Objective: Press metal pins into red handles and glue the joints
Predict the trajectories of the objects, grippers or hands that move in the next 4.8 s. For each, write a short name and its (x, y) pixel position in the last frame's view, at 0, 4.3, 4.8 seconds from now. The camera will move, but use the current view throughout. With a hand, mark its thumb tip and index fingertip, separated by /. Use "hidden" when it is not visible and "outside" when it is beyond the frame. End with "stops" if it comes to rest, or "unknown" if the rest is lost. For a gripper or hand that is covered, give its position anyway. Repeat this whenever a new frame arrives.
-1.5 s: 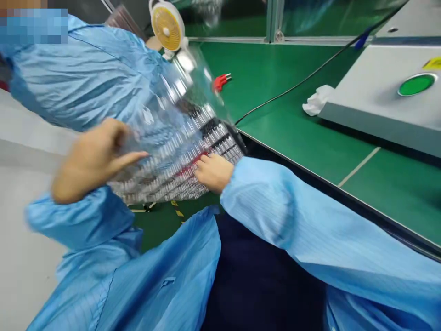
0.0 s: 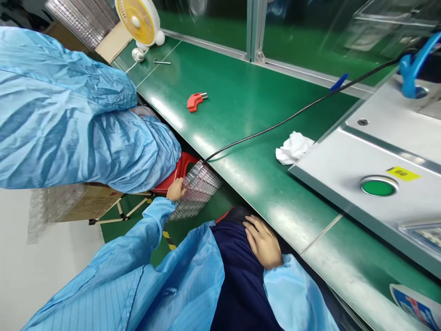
clear plastic tray: (196, 190) (211, 203) (211, 203)
left hand: (189, 187)/(185, 182) outside (211, 78)/(201, 92)

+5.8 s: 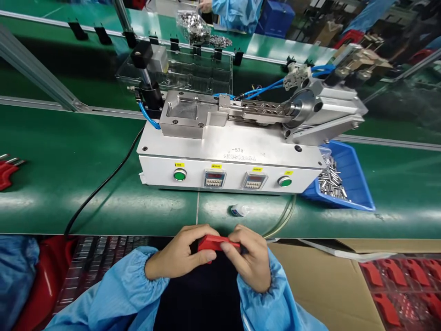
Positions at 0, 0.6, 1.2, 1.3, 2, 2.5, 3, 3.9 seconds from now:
red plastic handle: (214, 245) (206, 218) (205, 220) (207, 220) (207, 220) (207, 219) (207, 220) (197, 224)
white glue bottle: (236, 211) (240, 211) (253, 221) (251, 219) (252, 222) (252, 221) (251, 220) (249, 210)
left hand: (216, 251)/(217, 247) (211, 213)/(209, 220) (209, 217)/(197, 228) (210, 218)/(197, 228) (210, 218)/(198, 227) (210, 217)/(197, 227) (211, 217)/(198, 227) (200, 221)/(191, 229)
right hand: (223, 235)/(231, 250) (235, 212)/(238, 207) (251, 217)/(250, 217) (250, 215)/(248, 216) (245, 215)/(246, 216) (244, 215)/(245, 216) (248, 216)/(246, 213) (320, 189)/(317, 188)

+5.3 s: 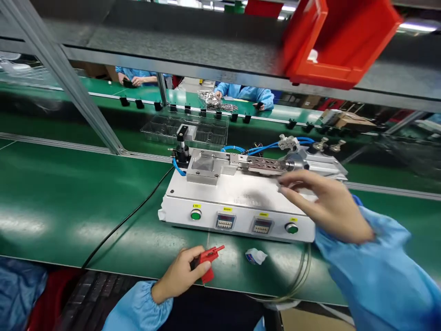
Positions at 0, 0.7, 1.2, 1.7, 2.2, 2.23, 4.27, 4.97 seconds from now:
red plastic handle: (207, 261) (205, 257) (219, 261) (232, 198) (214, 159) (213, 161) (201, 166) (201, 166)
left hand: (211, 260)/(200, 268) (207, 252)/(201, 260) (226, 255)/(221, 255) (221, 198)/(223, 189) (209, 158)/(204, 156) (209, 158)/(204, 156) (214, 276)/(214, 278) (213, 259)/(211, 254)
right hand: (279, 187)/(277, 186) (232, 176)/(226, 172) (226, 253)/(220, 246) (253, 224)/(247, 210) (303, 252)/(297, 245) (305, 253)/(298, 246) unknown

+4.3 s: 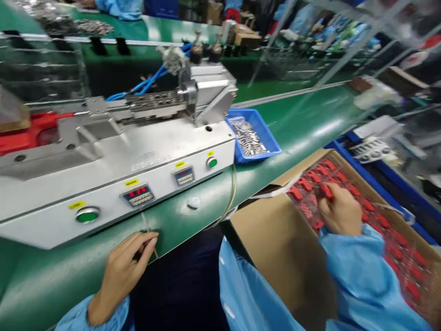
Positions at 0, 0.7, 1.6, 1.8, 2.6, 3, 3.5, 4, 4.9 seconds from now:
red plastic handle: hidden (143, 226) (145, 231) (146, 230) (146, 230) (145, 229) (146, 230) (152, 236) (158, 233)
white glue bottle: (194, 203) (194, 203) (195, 211) (192, 214) (187, 215) (184, 215) (185, 217) (193, 198) (195, 197)
left hand: (157, 239)/(160, 239) (141, 231)/(146, 224) (140, 231)/(147, 232) (141, 230)/(147, 232) (144, 231)/(146, 233) (142, 230)/(146, 232) (142, 231)/(145, 233) (147, 233)/(151, 235) (156, 232)/(155, 230)

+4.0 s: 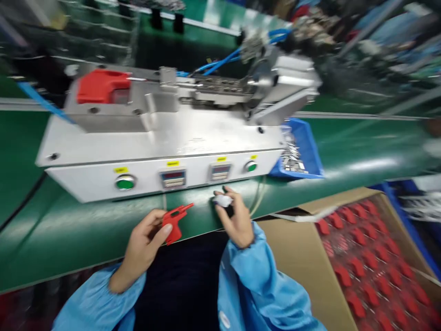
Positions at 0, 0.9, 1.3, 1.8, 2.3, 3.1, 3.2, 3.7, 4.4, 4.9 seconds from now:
red plastic handle: (101, 86) (101, 86) (101, 86) (101, 86) (101, 86) outside outside (193, 126) stops
red plastic handle: (174, 223) (175, 221) (176, 221) (188, 215) (185, 211) (183, 209) (182, 208) (163, 209) (131, 71) (102, 73)
small metal pin: hidden (284, 152) (306, 151) (298, 141) (145, 60) hidden hidden hidden hidden hidden
left hand: (172, 220)/(171, 221) (176, 221)/(174, 217) (176, 221)/(176, 218) (180, 217)/(181, 218) (177, 215)/(177, 216) (174, 213)/(179, 203) (168, 210)/(176, 198) (162, 209)/(162, 199) (104, 63)/(106, 62) (123, 124)/(122, 124)
right hand: (217, 205)/(221, 199) (280, 156)/(284, 155) (307, 152)/(304, 150) (304, 129)/(294, 134) (155, 61)/(143, 59) (103, 15)/(93, 14) (114, 9)/(105, 6) (238, 138)/(235, 132) (252, 188)/(248, 188) (252, 185)/(251, 182)

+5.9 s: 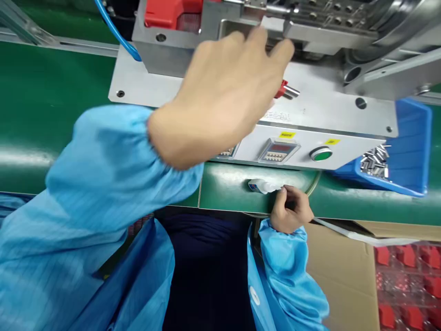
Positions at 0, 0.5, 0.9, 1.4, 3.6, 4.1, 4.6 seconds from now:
red plastic handle: (279, 88) (241, 215) (234, 217) (234, 216) hidden hidden hidden
left hand: (271, 85)/(260, 56) (244, 205)/(249, 206) (236, 208)/(251, 207) (236, 205)/(251, 206) unknown
right hand: (283, 187)/(281, 188) (287, 189)/(284, 186) (287, 188)/(284, 186) (288, 187)/(285, 186) (382, 282)/(377, 265) outside/(410, 322) unknown

